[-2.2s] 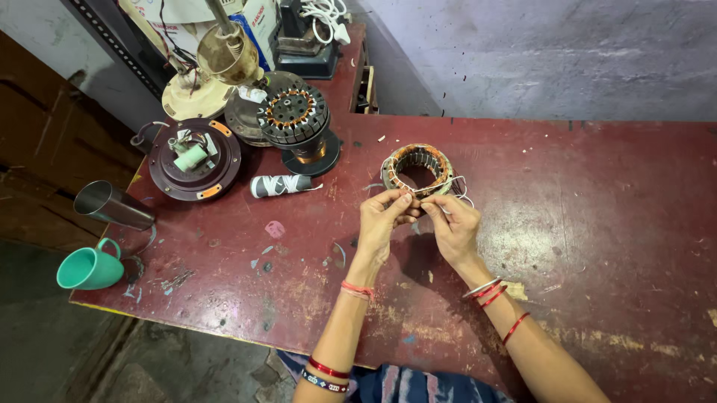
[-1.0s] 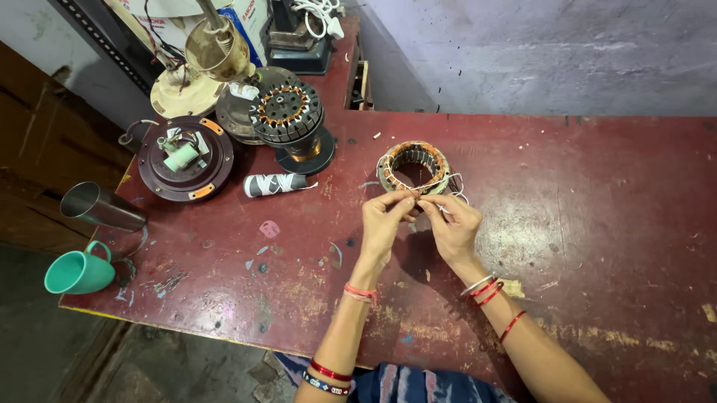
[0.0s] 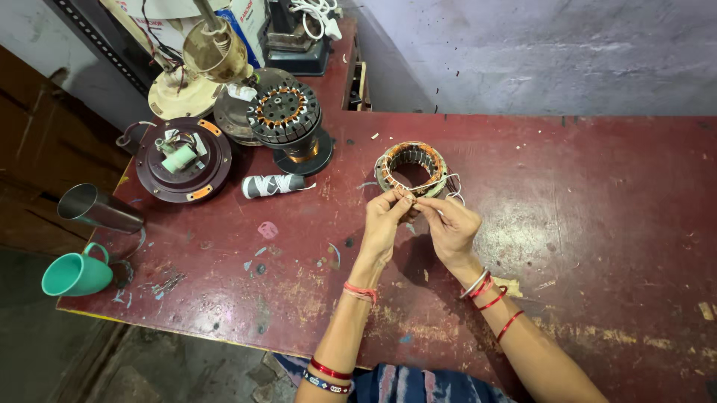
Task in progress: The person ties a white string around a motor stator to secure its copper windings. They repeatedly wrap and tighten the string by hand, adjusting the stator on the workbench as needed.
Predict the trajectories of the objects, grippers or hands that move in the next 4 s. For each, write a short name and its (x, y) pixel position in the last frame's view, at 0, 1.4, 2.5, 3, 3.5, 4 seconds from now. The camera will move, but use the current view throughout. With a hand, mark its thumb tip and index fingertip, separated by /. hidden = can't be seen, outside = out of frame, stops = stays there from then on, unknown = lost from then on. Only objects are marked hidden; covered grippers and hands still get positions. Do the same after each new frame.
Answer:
white string: (413, 197) (413, 201) (423, 203) (422, 207) stops
left hand: (410, 196)/(416, 200) (389, 186)/(398, 189) (417, 197)/(419, 202) (414, 193)/(415, 203) (416, 197)/(423, 194) (420, 202)/(424, 199)
right hand: (420, 204)/(423, 197) (435, 197)/(431, 190) (428, 199)/(430, 196) (426, 201)/(429, 201) (430, 197)/(433, 197) (430, 197)/(433, 198)

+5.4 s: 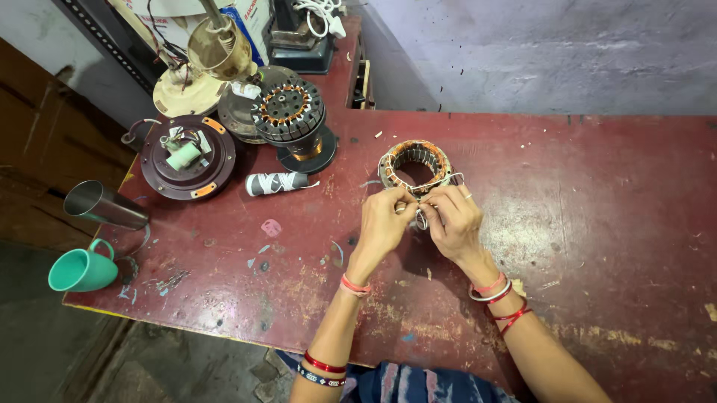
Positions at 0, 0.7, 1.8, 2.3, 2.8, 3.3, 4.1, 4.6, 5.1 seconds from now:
white string: (420, 210) (437, 203) (436, 206) (427, 212) (435, 204) (433, 210) (436, 205) (428, 213) (435, 207)
left hand: (414, 205)/(409, 205) (427, 208)/(431, 202) (434, 222)/(433, 216) (418, 205)/(421, 208) (427, 212)/(426, 210) (420, 201)/(420, 201) (429, 213)/(428, 208) (419, 207)/(418, 204) (427, 213)/(424, 208)
right hand: (425, 203)/(429, 202) (435, 215)/(438, 212) (441, 211)/(440, 214) (432, 219)/(439, 202) (437, 215)/(439, 215) (458, 204)/(459, 187) (438, 210)/(440, 214) (435, 213)/(437, 201) (439, 215)/(440, 215)

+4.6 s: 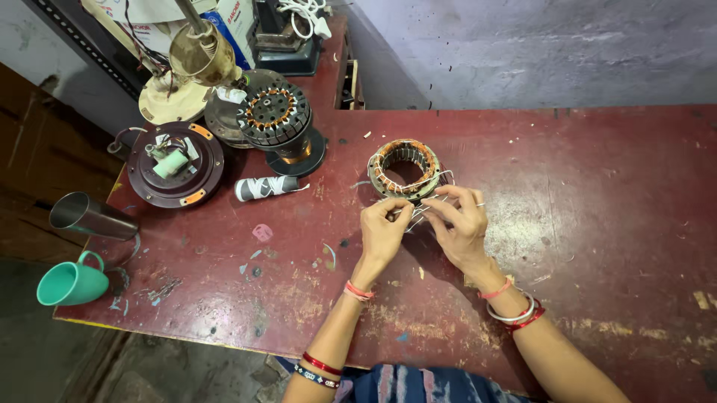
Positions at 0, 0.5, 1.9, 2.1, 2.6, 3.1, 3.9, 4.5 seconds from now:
right hand: (425, 212)/(426, 201) (429, 214)/(430, 214) (424, 211)/(426, 203) (426, 210)/(428, 203) (442, 203)/(432, 198) (426, 211)/(429, 206) stops

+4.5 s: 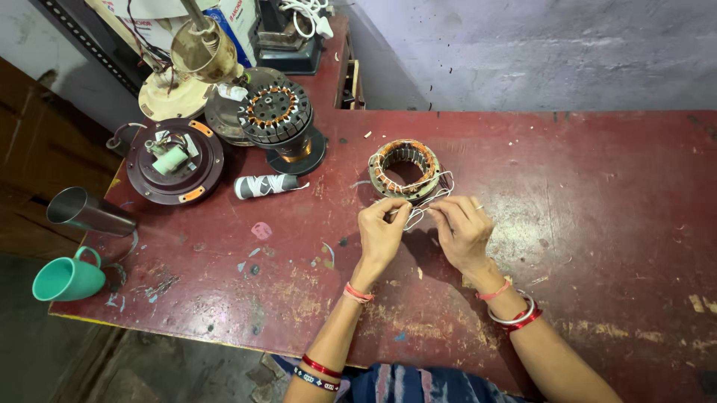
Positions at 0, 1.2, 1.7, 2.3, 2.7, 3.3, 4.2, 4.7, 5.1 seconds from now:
right hand: (432, 208)/(436, 206) (432, 212)/(423, 221) (423, 215)/(427, 206) (433, 212)/(431, 221) (437, 213)/(443, 200) (432, 213)/(432, 219) (424, 217)/(427, 209) (437, 207)/(435, 215) (433, 211)/(436, 203)

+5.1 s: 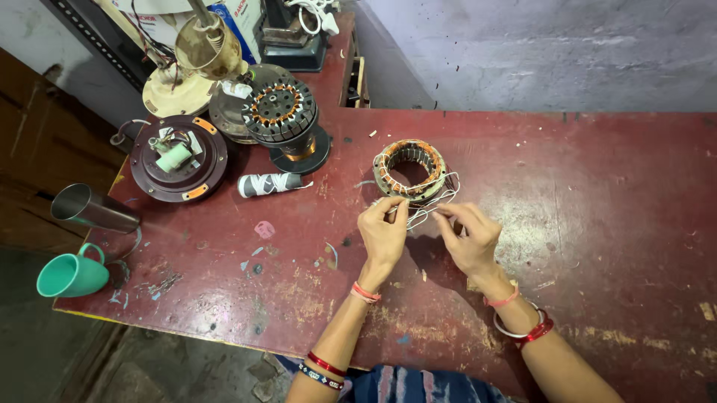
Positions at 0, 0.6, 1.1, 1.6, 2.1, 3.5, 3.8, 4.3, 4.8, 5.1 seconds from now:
right hand: (437, 213)/(441, 205) (438, 211)/(442, 205) (438, 217)/(435, 222) (446, 210)/(445, 198) (432, 216)/(435, 211) (434, 215)/(440, 209) (435, 214)/(439, 209) (441, 219)/(443, 228) (453, 213)/(443, 226) (445, 224)/(449, 209)

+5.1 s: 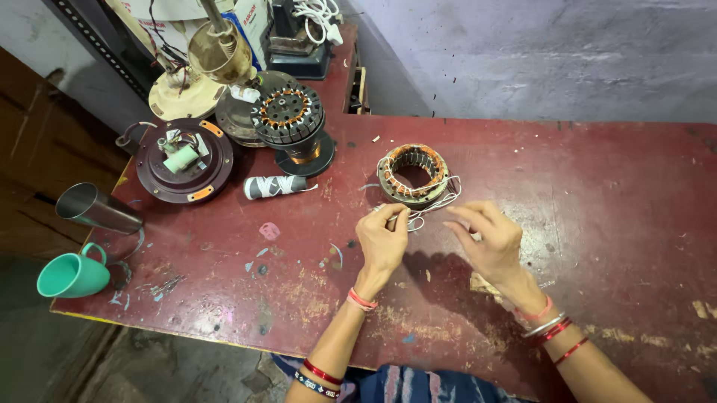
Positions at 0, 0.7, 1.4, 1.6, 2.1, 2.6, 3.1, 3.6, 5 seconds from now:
left hand: (406, 211)/(403, 208) (412, 215)/(411, 213) (414, 213)/(412, 212) (410, 211)/(409, 208) (413, 215)/(412, 211) (418, 218)/(418, 216) (430, 224)/(435, 227) (427, 224)/(430, 228) (423, 218)/(425, 217)
right hand: (449, 223)/(454, 208) (442, 225)/(448, 223) (463, 216)/(452, 221) (451, 223)/(453, 215) (448, 222)/(451, 221) (456, 220)/(455, 229) (440, 224)/(436, 219) (456, 224)/(460, 213) (454, 224)/(448, 221)

